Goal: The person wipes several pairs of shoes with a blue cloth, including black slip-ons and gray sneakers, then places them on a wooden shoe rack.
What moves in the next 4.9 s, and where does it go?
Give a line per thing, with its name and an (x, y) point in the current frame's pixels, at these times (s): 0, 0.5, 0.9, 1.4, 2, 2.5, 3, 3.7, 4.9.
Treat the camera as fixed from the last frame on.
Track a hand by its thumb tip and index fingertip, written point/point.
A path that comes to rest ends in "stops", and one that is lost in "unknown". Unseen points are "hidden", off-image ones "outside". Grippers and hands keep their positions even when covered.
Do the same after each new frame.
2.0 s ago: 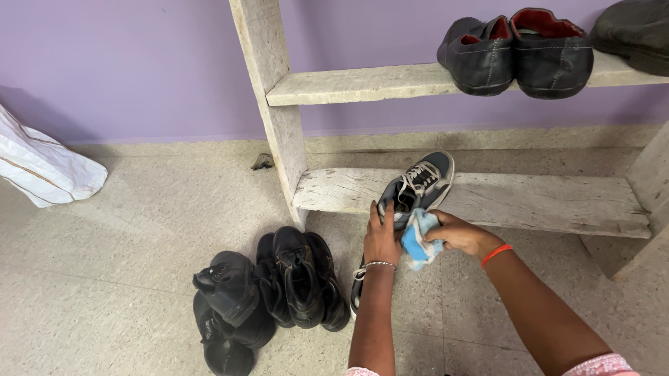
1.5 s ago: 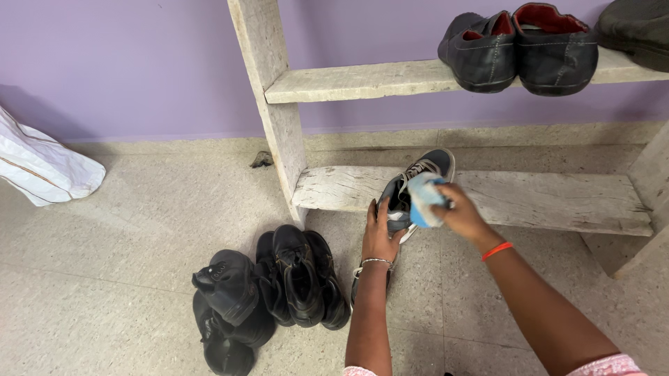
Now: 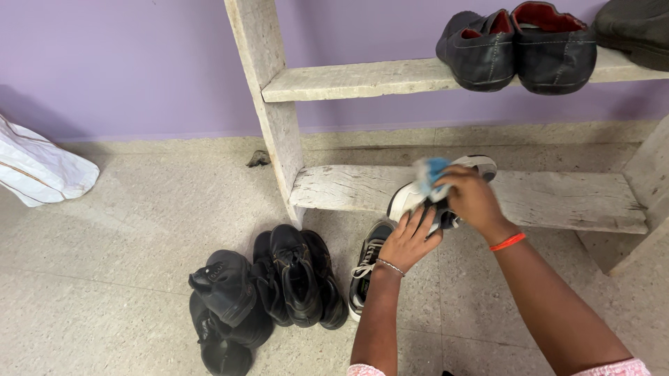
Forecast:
gray sneaker with white laces: (437, 192) (434, 195) (435, 193) (389, 161) (355, 129) (370, 54) (378, 39) (375, 54) (370, 52)
blue and white cloth: (433, 178) (468, 166) (482, 201) (421, 198) (385, 185) (408, 88) (412, 60) (409, 42) (396, 142)
left hand: (426, 237)/(436, 229) (420, 235)/(430, 226) (405, 229)/(406, 230) (362, 229)/(356, 223) (345, 215)/(325, 208) (378, 113)/(347, 93) (394, 63)/(366, 35) (391, 58)/(350, 19) (385, 197)/(370, 180)
right hand: (454, 190)/(434, 186) (476, 189)/(459, 175) (488, 198)/(483, 185) (425, 202)/(416, 182) (378, 204)/(375, 175) (399, 103)/(400, 69) (411, 56)/(410, 31) (403, 49)/(401, 22) (399, 170)/(390, 144)

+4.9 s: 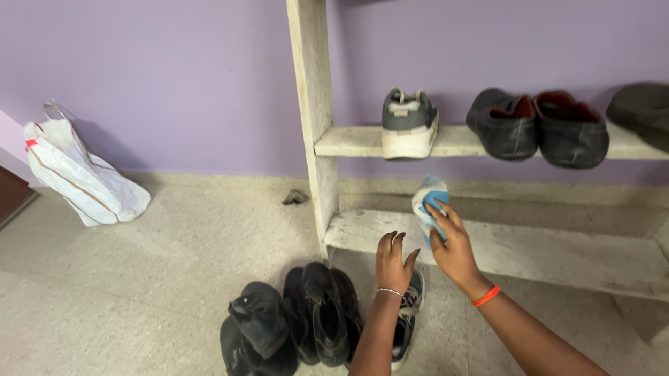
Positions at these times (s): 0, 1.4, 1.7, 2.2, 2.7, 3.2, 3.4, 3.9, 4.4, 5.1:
gray sneaker with white laces: (407, 313) (389, 314) (390, 321) (445, 275) (469, 270) (471, 266) (474, 266) (471, 268) (475, 264) (475, 261)
blue and white cloth: (431, 204) (416, 288) (405, 299) (465, 266) (482, 244) (510, 237) (525, 240) (498, 239) (500, 235) (504, 237)
left hand: (416, 252)/(402, 234) (406, 326)/(394, 320) (412, 333)/(400, 329) (433, 299)/(431, 296) (447, 298)/(450, 293) (442, 297)/(446, 287) (443, 297)/(446, 287) (443, 297)/(447, 287) (443, 291)/(445, 281) (432, 285)/(424, 273)
right hand: (432, 230)/(426, 205) (423, 306)/(412, 287) (416, 315)/(400, 297) (472, 272)/(460, 254) (477, 274)/(467, 242) (505, 263)/(491, 246) (515, 262)/(509, 234) (504, 260)/(492, 238) (498, 265)/(497, 243) (497, 267)/(502, 244)

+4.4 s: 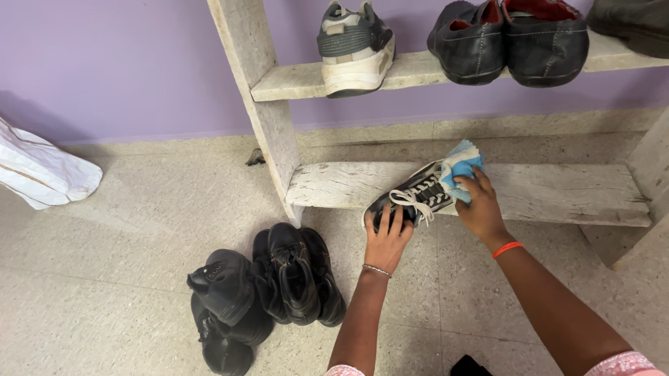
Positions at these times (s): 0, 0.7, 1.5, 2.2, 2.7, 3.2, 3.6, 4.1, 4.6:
gray sneaker with white laces: (418, 196) (419, 192) (416, 190) (419, 196) (427, 198) (439, 191) (444, 191) (431, 199) (430, 192)
blue and white cloth: (460, 169) (465, 170) (449, 200) (457, 166) (440, 171) (413, 185) (393, 200) (443, 171) (492, 191)
left hand: (404, 233)/(406, 223) (393, 229)/(384, 217) (404, 229)/(390, 211) (399, 230)/(401, 230) (414, 240)/(414, 236) (412, 241)/(412, 235) (413, 242)/(418, 233) (416, 243)/(418, 234) (404, 236)/(404, 233)
right hand: (459, 201)/(456, 177) (458, 202)/(462, 178) (445, 208)/(451, 192) (456, 198)/(450, 178) (449, 196)/(433, 187) (426, 202)/(407, 193) (418, 211)/(394, 211) (458, 191)/(442, 174) (496, 194)/(497, 176)

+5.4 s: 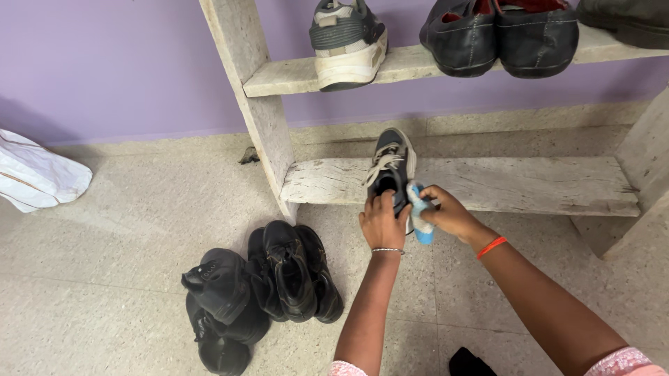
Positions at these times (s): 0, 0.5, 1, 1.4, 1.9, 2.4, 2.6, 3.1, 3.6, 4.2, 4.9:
gray sneaker with white laces: (392, 174) (401, 183) (404, 181) (402, 180) (402, 177) (405, 178) (410, 173) (409, 176) (408, 177) stops
blue and white cloth: (420, 212) (428, 223) (421, 244) (409, 240) (412, 233) (394, 227) (390, 212) (395, 218) (392, 213) (388, 222) (394, 214)
left hand: (409, 208)/(391, 193) (390, 206)/(380, 198) (395, 211)/(390, 207) (413, 238)/(404, 218) (399, 235)/(397, 216) (377, 219)/(375, 205) (376, 208)/(362, 198) (395, 217)/(382, 196) (386, 215)/(381, 197) (388, 221)/(379, 208) (396, 213)/(385, 200)
right hand: (422, 217)/(419, 200) (427, 223)/(429, 212) (416, 224)/(415, 225) (415, 215)/(414, 221) (421, 216)/(409, 196) (412, 218)/(413, 196) (413, 209)/(418, 189) (413, 212)/(416, 192) stops

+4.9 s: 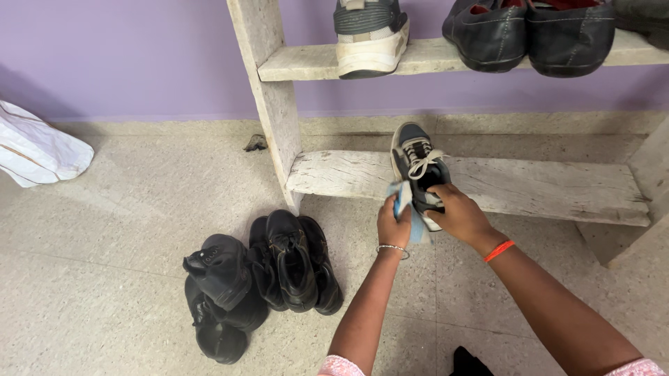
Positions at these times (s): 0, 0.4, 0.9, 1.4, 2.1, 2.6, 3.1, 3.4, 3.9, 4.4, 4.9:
gray sneaker with white laces: (421, 171) (419, 177) (419, 176) (420, 170) (412, 163) (420, 165) (428, 162) (433, 163) (435, 164) (455, 176) (465, 188)
blue and white cloth: (406, 209) (405, 214) (403, 211) (405, 201) (432, 187) (452, 217) (460, 201) (463, 187) (470, 190) (496, 157) (480, 158)
left hand: (408, 207)/(398, 194) (408, 211)/(397, 198) (406, 208)/(397, 195) (405, 197)/(395, 185) (416, 190)/(416, 170) (432, 207)/(431, 184) (435, 212)/(429, 192) (432, 218)/(428, 199) (429, 224)/(428, 209) (425, 230)/(434, 219) (423, 234)/(431, 227)
right hand: (427, 214)/(430, 190) (426, 216)/(433, 196) (428, 217)/(433, 195) (427, 206)/(435, 185) (442, 188)/(440, 172) (451, 208)/(459, 192) (466, 192)/(471, 186) (459, 190)/(465, 176) (472, 184)/(471, 181) (486, 172)/(490, 157) (478, 182)/(476, 165)

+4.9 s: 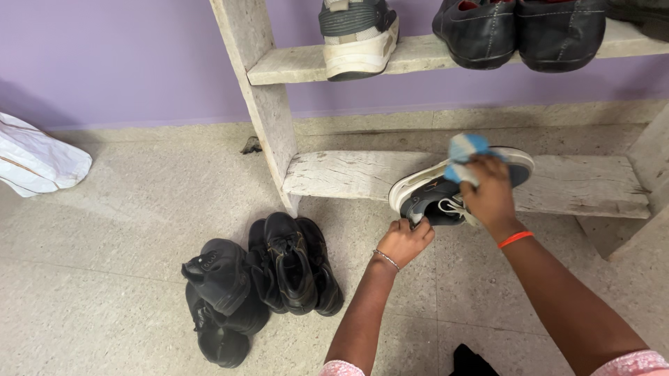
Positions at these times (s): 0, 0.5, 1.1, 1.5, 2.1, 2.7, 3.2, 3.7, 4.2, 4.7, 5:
gray sneaker with white laces: (456, 188) (465, 188) (453, 187) (449, 184) (428, 166) (426, 171) (423, 170) (421, 171) (418, 170) (419, 170) (414, 177)
blue and white cloth: (469, 158) (410, 197) (514, 148) (514, 153) (444, 209) (444, 211) (419, 229) (380, 211) (391, 217) (409, 219) (404, 223)
left hand: (416, 235)/(423, 228) (418, 239)/(416, 241) (417, 232)/(423, 225) (416, 225)/(423, 220) (418, 217)/(414, 207) (413, 216)/(414, 190) (415, 239)/(411, 208) (371, 217)/(354, 189) (385, 218)/(377, 203) (406, 222)/(386, 201) (397, 220)/(387, 203)
right hand: (468, 181)/(466, 164) (411, 219)/(398, 206) (505, 178)/(507, 155) (500, 180)/(505, 160) (442, 207)/(445, 189) (447, 206)/(448, 191) (417, 229)/(407, 216) (413, 208)/(408, 188) (413, 216)/(409, 197) (422, 210)/(422, 197) (420, 206)/(434, 208)

